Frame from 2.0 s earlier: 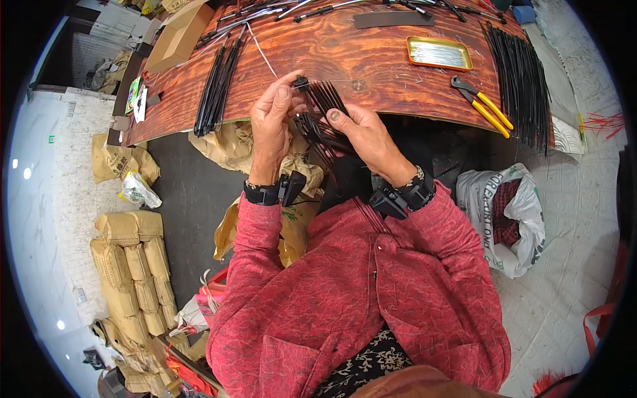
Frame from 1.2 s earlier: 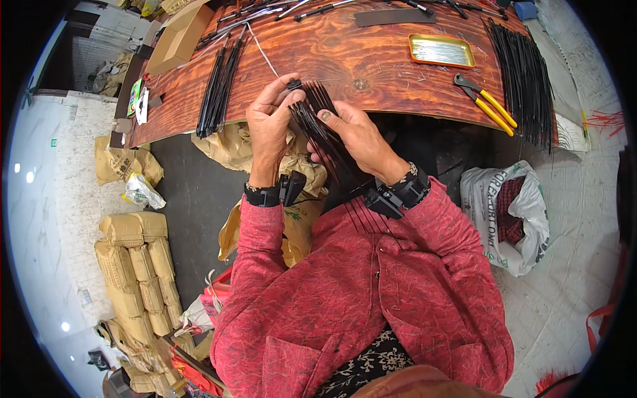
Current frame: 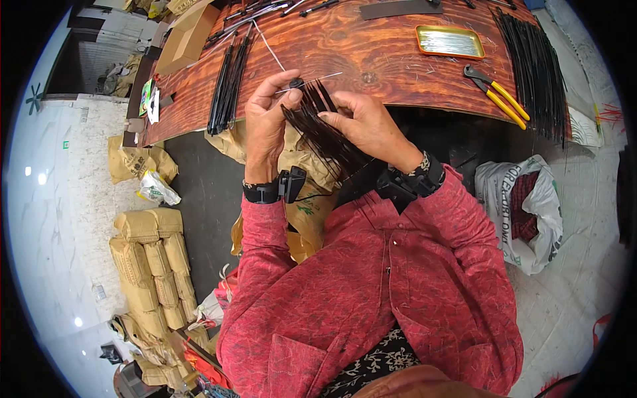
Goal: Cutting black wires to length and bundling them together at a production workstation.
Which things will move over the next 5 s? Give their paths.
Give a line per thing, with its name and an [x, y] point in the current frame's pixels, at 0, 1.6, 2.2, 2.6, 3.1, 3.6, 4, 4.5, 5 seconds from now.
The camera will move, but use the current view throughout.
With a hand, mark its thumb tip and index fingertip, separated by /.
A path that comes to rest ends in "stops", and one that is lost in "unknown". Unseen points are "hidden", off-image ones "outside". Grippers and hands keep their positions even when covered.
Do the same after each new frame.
left hand: [298, 91]/[296, 72] [294, 103]/[296, 93] [301, 98]/[301, 84] [297, 100]/[298, 90] [293, 103]/[297, 86] [286, 91]/[294, 72] [299, 99]/[298, 82] [298, 101]/[296, 84] [292, 104]/[294, 88]
right hand: [324, 115]/[324, 115] [328, 126]/[331, 135] [330, 108]/[336, 116] [330, 112]/[333, 114] [327, 119]/[322, 118] [324, 111]/[329, 110] [321, 114]/[329, 113] [319, 117]/[320, 111] [314, 120]/[319, 120]

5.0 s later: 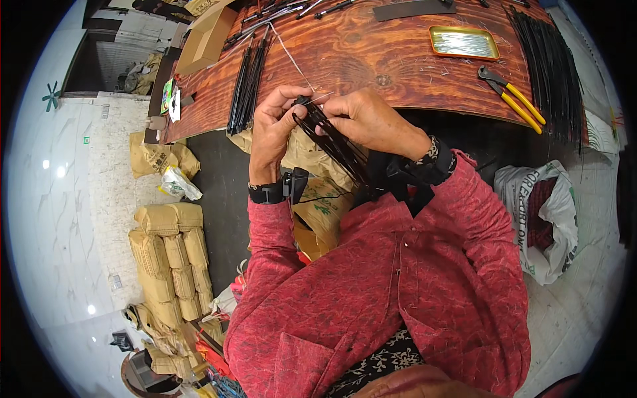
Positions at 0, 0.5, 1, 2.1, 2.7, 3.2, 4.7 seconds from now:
bundle of black wire ribs with round hub: [333, 143] [335, 140] [339, 146] [334, 139] [335, 141] [339, 141] [349, 135]
left hand: [305, 107]/[307, 91] [307, 101]/[310, 87] [305, 117]/[311, 101] [302, 104]/[309, 87] [304, 112]/[307, 93] [305, 109]/[308, 94] [322, 98]/[324, 80]
right hand: [327, 123]/[332, 123] [330, 118]/[335, 119] [330, 131]/[332, 133] [337, 121]/[342, 118] [341, 121]/[345, 118] [341, 123]/[347, 119] [351, 113]/[361, 116]

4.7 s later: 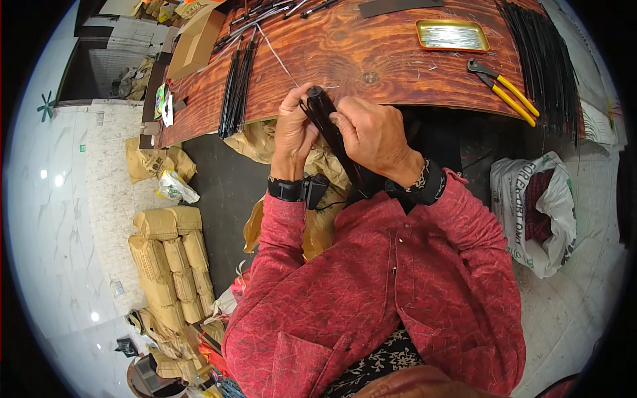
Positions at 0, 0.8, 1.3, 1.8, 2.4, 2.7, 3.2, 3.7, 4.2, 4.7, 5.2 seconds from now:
left hand: [307, 100]/[308, 81] [302, 108]/[312, 88] [303, 109]/[314, 88] [302, 112]/[315, 91] [314, 115]/[317, 92] [314, 111]/[319, 91] [322, 108]/[324, 87] [330, 105]/[332, 86] [325, 107]/[331, 88] [313, 115]/[322, 91] [320, 113]/[323, 88]
right hand: [336, 114]/[346, 116] [330, 124]/[339, 123] [330, 129]/[340, 126] [330, 127]/[344, 126] [329, 125]/[345, 125] [335, 124]/[350, 121] [342, 113]/[344, 99] [347, 97]/[344, 99] [347, 118]/[342, 116] [340, 123]/[342, 115] [341, 122]/[349, 117]

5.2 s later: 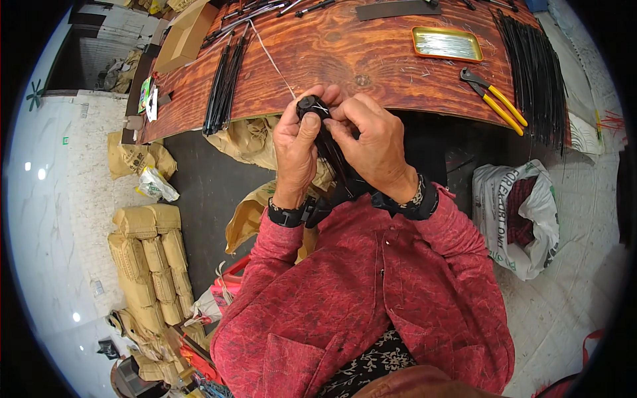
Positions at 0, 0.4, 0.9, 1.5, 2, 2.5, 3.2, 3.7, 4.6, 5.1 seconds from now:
bundle of black wire ribs with round hub: [328, 148] [334, 149] [340, 147] [348, 141] [345, 148] [351, 147] [354, 146] stops
yellow-handled end-cutting pliers: [494, 99] [494, 99] [494, 99] [494, 99] [497, 97] [414, 131] [419, 129] [413, 124] [413, 114] [417, 117]
left hand: [314, 112]/[317, 87] [322, 113]/[323, 87] [336, 108]/[337, 84] [344, 102]/[341, 81] [349, 114]/[353, 89] [359, 113]/[358, 88] [364, 113]/[363, 87] [363, 110]/[362, 85] stops
right hand: [334, 123]/[343, 118] [344, 128]/[344, 121] [357, 127]/[360, 118] [395, 98]/[402, 94] [497, 103]/[507, 103] [413, 150]/[430, 152] [413, 149]/[438, 138] [430, 154]/[441, 133] [435, 137]/[447, 109] [427, 139]/[440, 117]

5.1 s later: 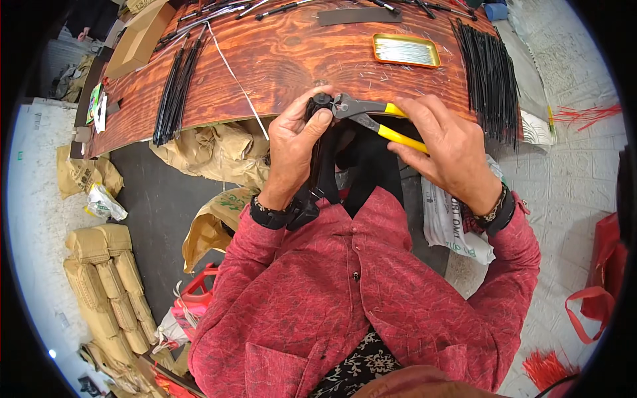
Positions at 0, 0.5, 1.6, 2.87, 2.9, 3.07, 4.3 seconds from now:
bundle of black wire ribs with round hub: [318, 147] [318, 151] [318, 152] [307, 153] [307, 153] [306, 151] [282, 127]
yellow-handled end-cutting pliers: [384, 120] [382, 143] [377, 134] [364, 136] [363, 135] [362, 132] [350, 78]
left hand: [328, 112]/[328, 88] [327, 117]/[330, 92] [323, 119]/[327, 96] [310, 111]/[316, 88] [309, 111]/[315, 89] [307, 110]/[311, 87] [276, 92]/[282, 75]
right hand: [395, 141]/[403, 120] [401, 118]/[388, 174] [383, 134]/[396, 154] [377, 149]/[357, 139] [377, 149]/[357, 139] [376, 148]/[359, 139] [356, 92]/[353, 98]

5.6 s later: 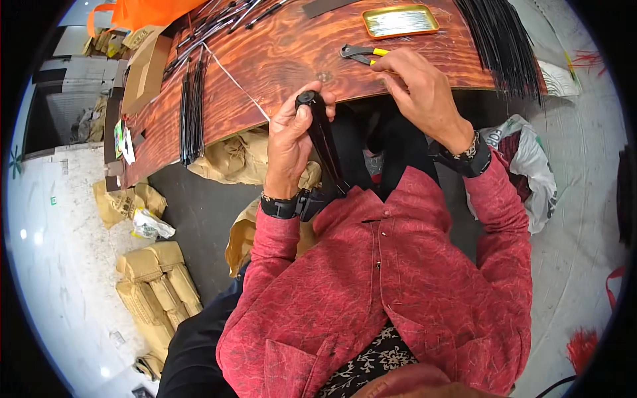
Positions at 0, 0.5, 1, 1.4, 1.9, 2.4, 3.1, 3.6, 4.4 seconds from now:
bundle of black wire ribs with round hub: [323, 142] [321, 138] [318, 135] [318, 135] [320, 133] [316, 138] [309, 126] stops
yellow-handled end-cutting pliers: [378, 58] [377, 58] [362, 101] [362, 101] [364, 100] [355, 101] [378, 65] [346, 91] [342, 81]
right hand: [389, 77]/[384, 65] [395, 73]/[392, 56] [388, 101]/[396, 117] [384, 104]/[401, 117] [384, 104]/[401, 113] [378, 102]/[394, 116] [390, 75]/[409, 74] [370, 89]/[384, 106] [360, 79]/[370, 82]

